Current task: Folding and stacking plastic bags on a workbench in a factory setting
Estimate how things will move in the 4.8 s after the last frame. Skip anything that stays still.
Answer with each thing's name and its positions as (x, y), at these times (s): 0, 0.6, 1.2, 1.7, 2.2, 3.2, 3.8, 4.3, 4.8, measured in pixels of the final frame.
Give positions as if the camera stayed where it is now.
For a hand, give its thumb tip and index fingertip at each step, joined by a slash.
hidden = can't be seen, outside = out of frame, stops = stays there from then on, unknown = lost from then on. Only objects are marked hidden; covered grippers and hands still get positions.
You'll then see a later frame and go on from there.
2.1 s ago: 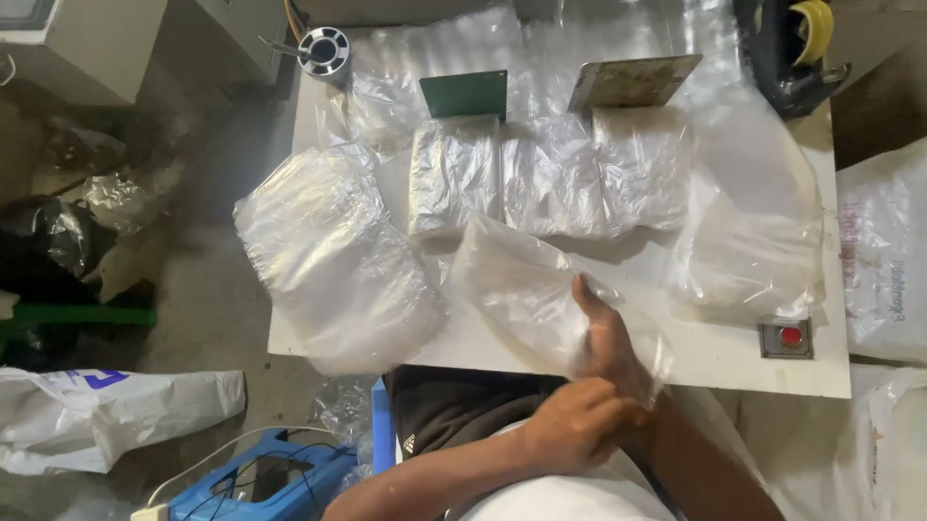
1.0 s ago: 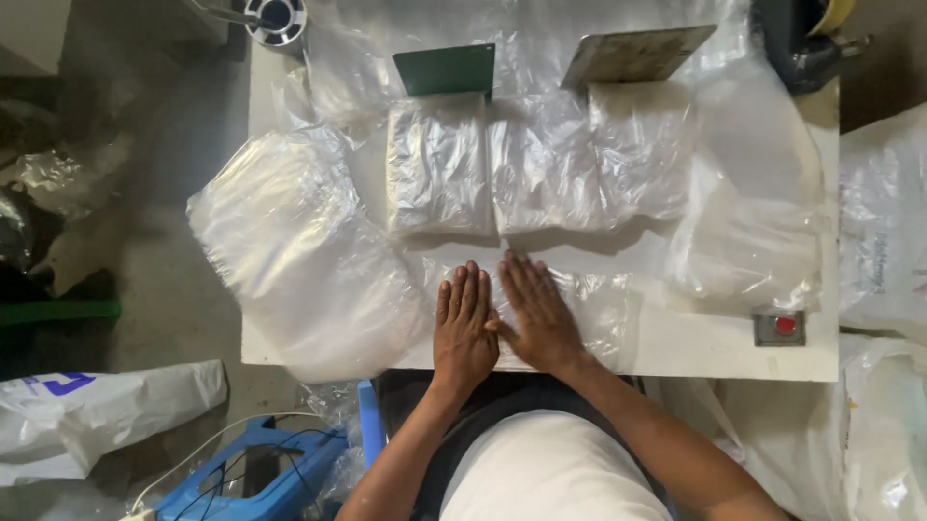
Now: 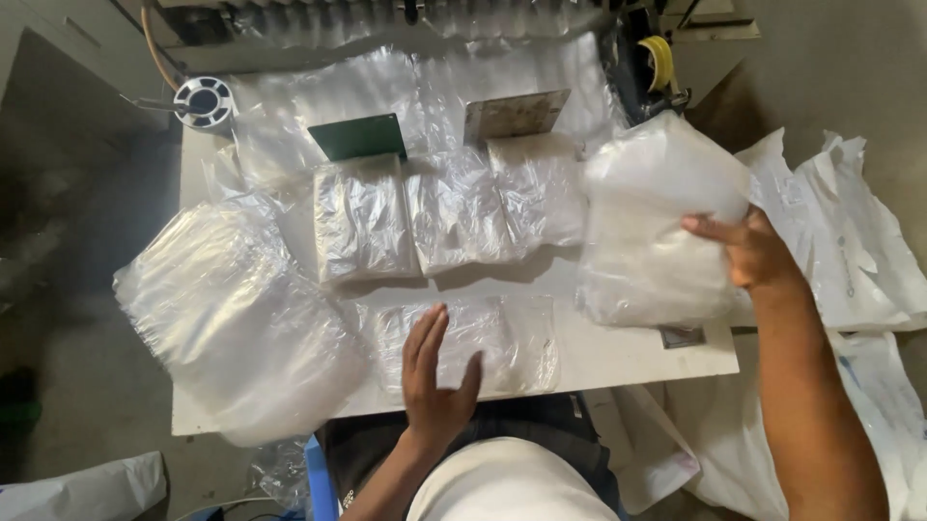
folded pack of clear plastic bags: (452, 347) (452, 347) (452, 347) (452, 347) (501, 344) hidden hidden hidden hidden
bundle of clear plastic bags: (663, 224) (506, 459) (503, 495) (462, 370) (444, 350) (481, 368) (482, 371) (624, 325) (530, 363)
single clear plastic bag: hidden hidden hidden hidden hidden hidden (216, 332) (481, 341) (447, 355)
left hand: (475, 349)/(444, 319) (464, 465)/(487, 480) (454, 442)/(498, 447) (412, 392)/(407, 362) (379, 381)/(362, 341) (434, 387)/(428, 368) (272, 371)/(270, 376) (401, 341)/(436, 338) (375, 359)/(381, 360)
right hand: (686, 228)/(690, 209) (584, 476)/(534, 383) (517, 502)/(470, 440) (482, 391)/(475, 361) (373, 387)/(368, 337) (489, 392)/(502, 375) (513, 401)/(490, 362) (596, 412)/(589, 366) (555, 403)/(534, 362)

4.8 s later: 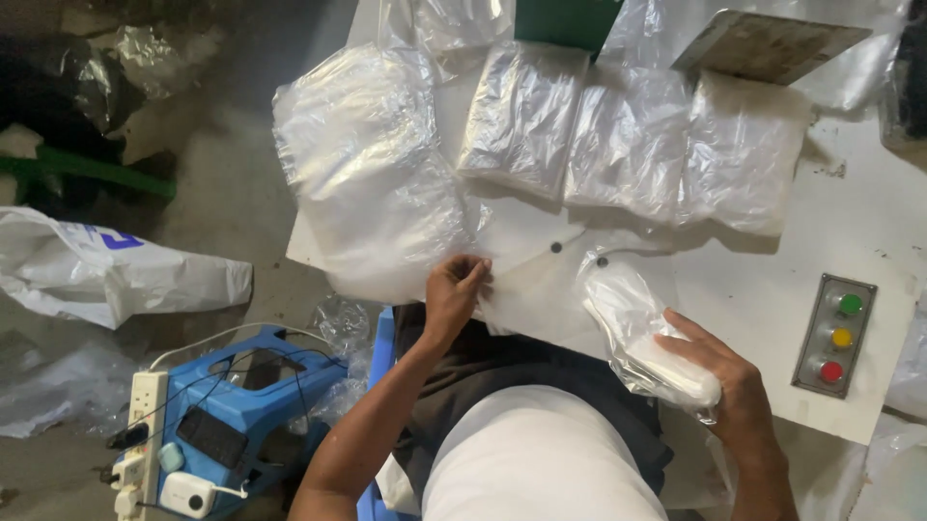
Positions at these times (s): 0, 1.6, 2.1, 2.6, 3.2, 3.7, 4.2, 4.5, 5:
bundle of clear plastic bags: (645, 333) (542, 254) (598, 296) (634, 308) (594, 295) (585, 342) (584, 346) (559, 268) (545, 256)
single clear plastic bag: (558, 289) (545, 252) (615, 302) (650, 311) (602, 281) (590, 335) (591, 341) hidden hidden
left hand: (486, 263)/(490, 267) (622, 354)/(634, 343) (640, 387)/(665, 347) (595, 305)/(614, 267) (567, 327)/(569, 305) (598, 289)/(594, 269) (594, 309)/(585, 307) (552, 286)/(545, 281) (545, 282)/(542, 270)
right hand: (661, 383)/(659, 335) (631, 301)/(613, 295) (679, 319)/(671, 314) (546, 298)/(582, 240) (596, 329)/(588, 310) (621, 295)/(626, 272) (643, 315)/(639, 316) outside outside

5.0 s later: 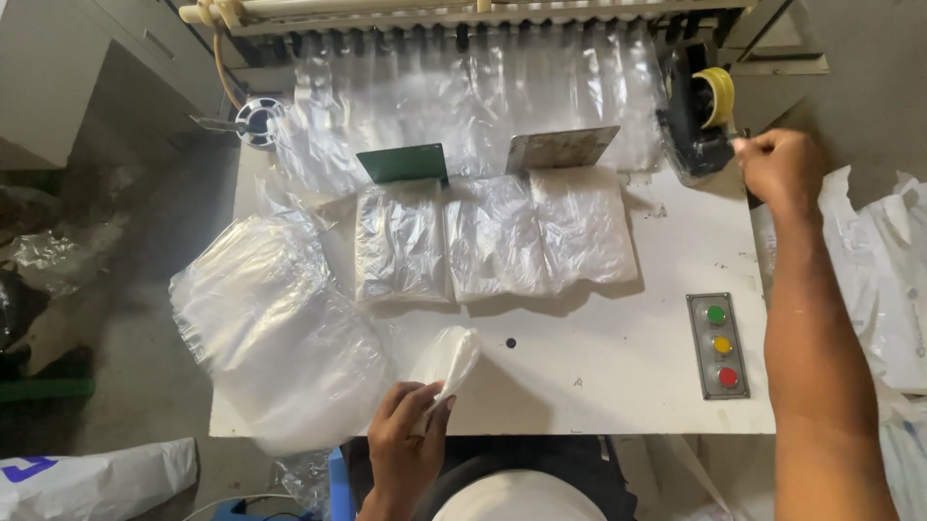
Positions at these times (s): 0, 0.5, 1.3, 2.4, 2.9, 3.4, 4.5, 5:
bundle of clear plastic bags: (446, 369) (471, 350) (613, 242) (585, 229) stops
bundle of clear plastic bags: (377, 123) (377, 123) (377, 123) (377, 123) (377, 123) (377, 123) (219, 119) (449, 409)
bundle of clear plastic bags: (568, 101) (568, 101) (568, 101) (568, 101) (568, 101) (568, 101) (690, 135) (689, 276)
left hand: (447, 398)/(442, 387) (516, 385)/(518, 382) (502, 411)/(497, 390) (287, 194)/(333, 221) (264, 159)/(321, 200) (270, 158)/(305, 198) (315, 167)/(289, 170) (431, 385)/(431, 369)
right hand: (741, 139)/(745, 153) (539, 357)/(548, 367) (617, 250)/(630, 217) (672, 248)/(671, 249) (673, 244)/(669, 250) (688, 145)/(682, 163) (702, 173)/(749, 166) (599, 402)/(547, 362)

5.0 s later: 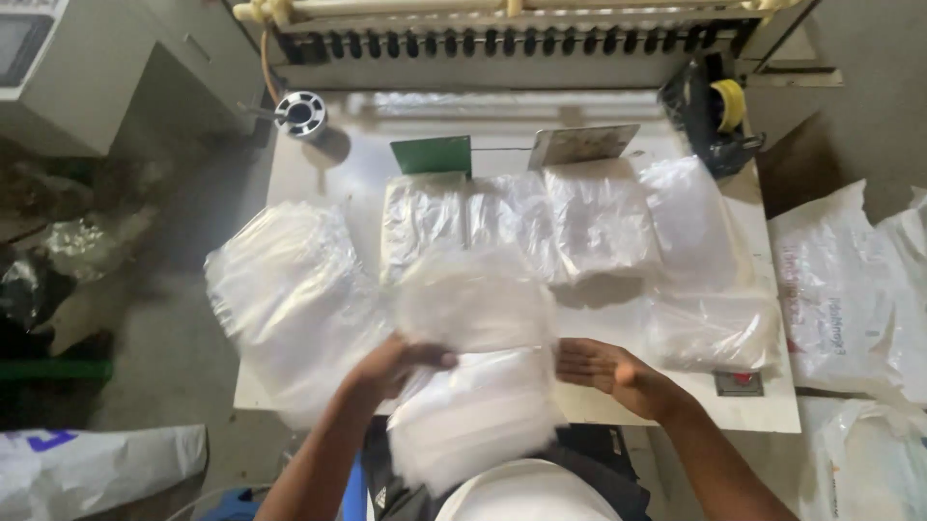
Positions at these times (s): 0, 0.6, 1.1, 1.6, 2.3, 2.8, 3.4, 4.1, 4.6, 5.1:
bundle of clear plastic bags: (471, 369) (514, 361) (500, 363) (525, 362) (530, 380) (630, 365) (599, 364) (520, 370) (524, 331) (496, 368)
single clear plastic bag: hidden hidden hidden hidden (296, 306) (517, 350) (489, 338) (478, 329) (518, 325) (517, 368)
left hand: (451, 352)/(451, 340) (460, 372)/(468, 373) (468, 342)/(455, 337) (500, 356)/(492, 343) (352, 350)/(353, 355) (434, 342)/(484, 349) (456, 328)/(457, 339) (469, 371)/(483, 348) (554, 425)/(552, 413) (490, 358)/(492, 324)
right hand: (614, 368)/(562, 337) (560, 389)/(552, 380) (512, 407)/(489, 371) (531, 407)/(525, 378) (539, 390)/(535, 372) (615, 401)/(612, 360) (615, 396)/(599, 349) (522, 390)/(515, 353) (542, 353)/(536, 346) (539, 339)/(531, 314)

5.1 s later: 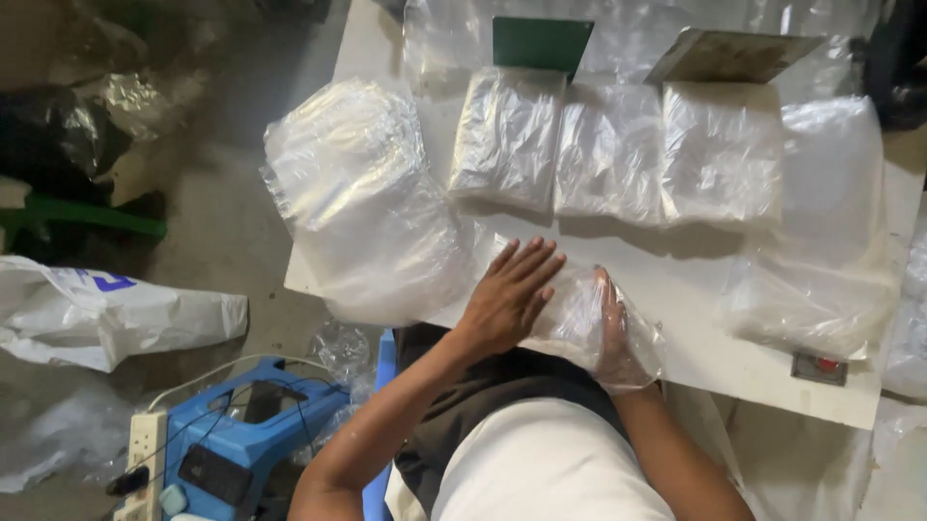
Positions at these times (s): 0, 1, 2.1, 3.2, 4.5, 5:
bundle of clear plastic bags: (558, 307) (566, 292) (577, 300) (577, 300) (653, 323) hidden
bundle of clear plastic bags: (823, 232) (823, 232) (805, 287) (601, 468) (571, 312) (563, 311)
single clear plastic bag: (579, 311) (587, 299) (607, 306) (607, 306) hidden hidden
left hand: (559, 296)/(569, 260) (528, 296)/(527, 261) (698, 325)/(655, 247) (556, 430)/(551, 428) (500, 321)/(500, 275) (553, 308)/(523, 259)
right hand: (612, 286)/(604, 258) (727, 289)/(723, 270) (887, 251)/(873, 249) (633, 450)/(549, 440) (502, 314)/(514, 269) (606, 304)/(614, 298)

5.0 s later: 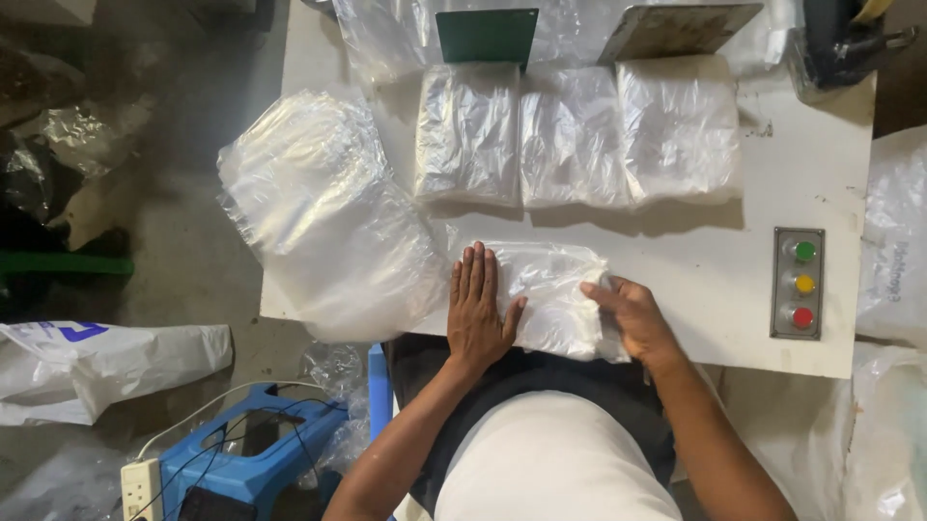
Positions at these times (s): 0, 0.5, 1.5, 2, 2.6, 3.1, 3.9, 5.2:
bundle of clear plastic bags: (539, 300) (542, 330) (771, 321) (625, 333) (630, 335) (546, 355) (576, 301) (587, 295)
single clear plastic bag: hidden hidden (573, 303) (539, 291) (540, 281) (520, 272) (522, 262) (622, 296)
left hand: (528, 298)/(492, 253) (494, 328)/(490, 310) (485, 279)/(520, 285) (454, 298)/(479, 304) (455, 292)/(459, 287) (516, 315)/(507, 303) (563, 311)/(567, 312) (580, 320)/(590, 286)
right hand: (581, 288)/(588, 281) (557, 343)/(567, 309) (765, 359)/(767, 321) (649, 373)/(629, 327) (659, 376)/(637, 328) (592, 365)/(563, 340) (581, 335)/(587, 308) (620, 275)/(618, 238)

